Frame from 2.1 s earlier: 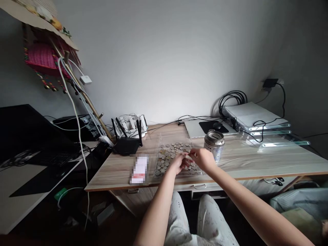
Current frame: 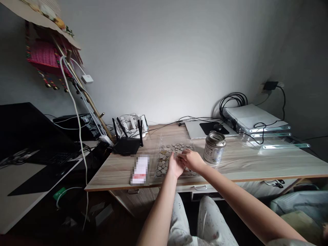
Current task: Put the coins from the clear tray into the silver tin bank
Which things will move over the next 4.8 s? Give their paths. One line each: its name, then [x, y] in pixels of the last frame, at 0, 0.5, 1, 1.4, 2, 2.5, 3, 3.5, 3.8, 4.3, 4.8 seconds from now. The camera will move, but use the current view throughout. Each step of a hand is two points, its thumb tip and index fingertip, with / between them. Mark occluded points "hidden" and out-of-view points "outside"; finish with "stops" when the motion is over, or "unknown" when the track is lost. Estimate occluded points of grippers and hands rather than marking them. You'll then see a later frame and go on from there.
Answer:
handful of coins: hidden hidden hidden hidden [184, 164] [189, 164] [183, 167] [178, 156] [180, 158] [185, 162] [185, 162]
small coin: hidden hidden hidden hidden hidden hidden hidden hidden [181, 154] [215, 133] hidden
left hand: [175, 151]/[181, 154] [179, 151]/[186, 151] [178, 156]/[175, 151] [177, 161]/[178, 160] [185, 173]/[183, 171] [187, 173]/[188, 172] [186, 167]/[185, 166] [179, 151]/[179, 153] [181, 154]/[181, 153] [190, 154]/[188, 157] [188, 156]/[187, 157]
right hand: [181, 160]/[179, 159] [220, 135]/[219, 136] [185, 153]/[185, 152] [182, 165]/[179, 159] [194, 171]/[189, 166] [196, 172]/[187, 166] [197, 172]/[193, 173] [195, 170]/[193, 169] [183, 154]/[183, 155] [216, 133]/[216, 133] [199, 144]/[198, 144]

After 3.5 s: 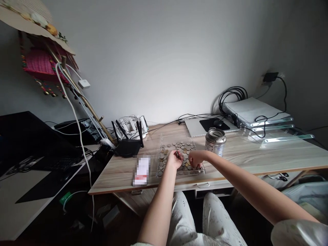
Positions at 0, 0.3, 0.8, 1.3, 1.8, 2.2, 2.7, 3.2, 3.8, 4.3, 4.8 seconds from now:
handful of coins: [178, 156] [180, 158] [185, 161] stops
small coin: hidden [181, 153] [214, 130] hidden hidden hidden hidden hidden hidden hidden hidden
small coin: hidden hidden hidden hidden [201, 135] [215, 130] hidden hidden hidden hidden hidden
small coin: hidden hidden hidden hidden hidden hidden [186, 154] [213, 130] hidden hidden hidden
small coin: hidden hidden hidden hidden hidden hidden hidden hidden [186, 156] [216, 130] hidden
left hand: [178, 150]/[178, 152] [181, 153]/[181, 153] [189, 153]/[188, 156] [188, 155]/[187, 156] [189, 154]/[190, 156] [188, 155]/[190, 156] [187, 154]/[188, 155] [185, 156]/[187, 155] [185, 156]/[186, 155] [187, 158]/[189, 155] [189, 157]/[188, 154]
right hand: [196, 168]/[194, 168] [182, 153]/[183, 154] [214, 130]/[214, 130] [198, 142]/[197, 142] [204, 136]/[203, 137] [215, 132]/[215, 133] [188, 152]/[187, 153] [216, 132]/[214, 131] [188, 155]/[189, 156] [216, 131]/[219, 132] [189, 157]/[190, 157]

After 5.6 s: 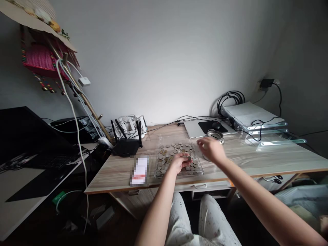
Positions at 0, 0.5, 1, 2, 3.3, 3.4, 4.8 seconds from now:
small coin: hidden [203, 136] [210, 131] [209, 132] hidden hidden hidden
left hand: [189, 158]/[189, 155] [186, 159]/[189, 156] [188, 159]/[189, 155] [188, 159]/[189, 154] [179, 149]/[187, 152] [180, 149]/[188, 152] [177, 166]/[175, 161]
right hand: [200, 145]/[198, 143] [204, 137]/[204, 135] [210, 133]/[209, 132] [208, 136]/[206, 134] [187, 158]/[187, 160] [192, 151]/[190, 152] [188, 168]/[186, 159]

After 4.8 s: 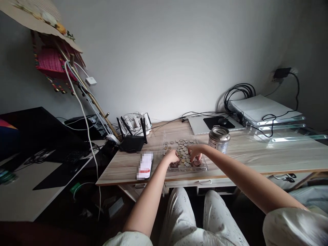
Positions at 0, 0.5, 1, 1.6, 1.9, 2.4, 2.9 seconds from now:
handful of coins: hidden [183, 158] [183, 161] [181, 162] [179, 153] [184, 155] [187, 155]
small coin: hidden hidden hidden hidden [182, 146] [203, 126] [215, 127]
left hand: [180, 162]/[178, 157] [183, 165]/[184, 163] [182, 169]/[184, 168] [185, 164]/[184, 161] [179, 149]/[179, 149] [185, 149]/[185, 150] [190, 148]/[189, 151]
right hand: [191, 163]/[189, 155] [188, 169]/[183, 163] [191, 170]/[185, 166] [189, 164]/[188, 163] [182, 146]/[182, 147] [204, 127]/[203, 127] [216, 128]/[215, 127]

